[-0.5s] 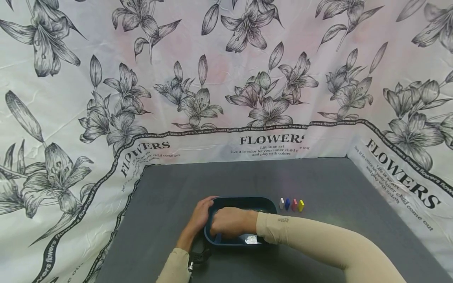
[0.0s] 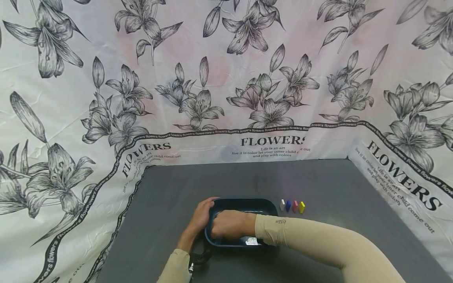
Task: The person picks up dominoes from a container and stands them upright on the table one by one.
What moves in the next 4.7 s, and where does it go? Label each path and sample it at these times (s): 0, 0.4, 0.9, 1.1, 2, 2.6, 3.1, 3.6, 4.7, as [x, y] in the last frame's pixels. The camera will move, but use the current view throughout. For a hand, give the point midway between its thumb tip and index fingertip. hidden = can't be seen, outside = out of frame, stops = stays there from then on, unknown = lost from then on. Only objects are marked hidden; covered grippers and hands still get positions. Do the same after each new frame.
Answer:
light blue domino: hidden hidden hidden [219, 235] [220, 231] [232, 216] [262, 202] [283, 192] [313, 206]
right hand: [224, 236] [224, 235] [223, 234] [223, 231] [226, 227] [237, 215] [263, 204] [284, 194] [313, 208]

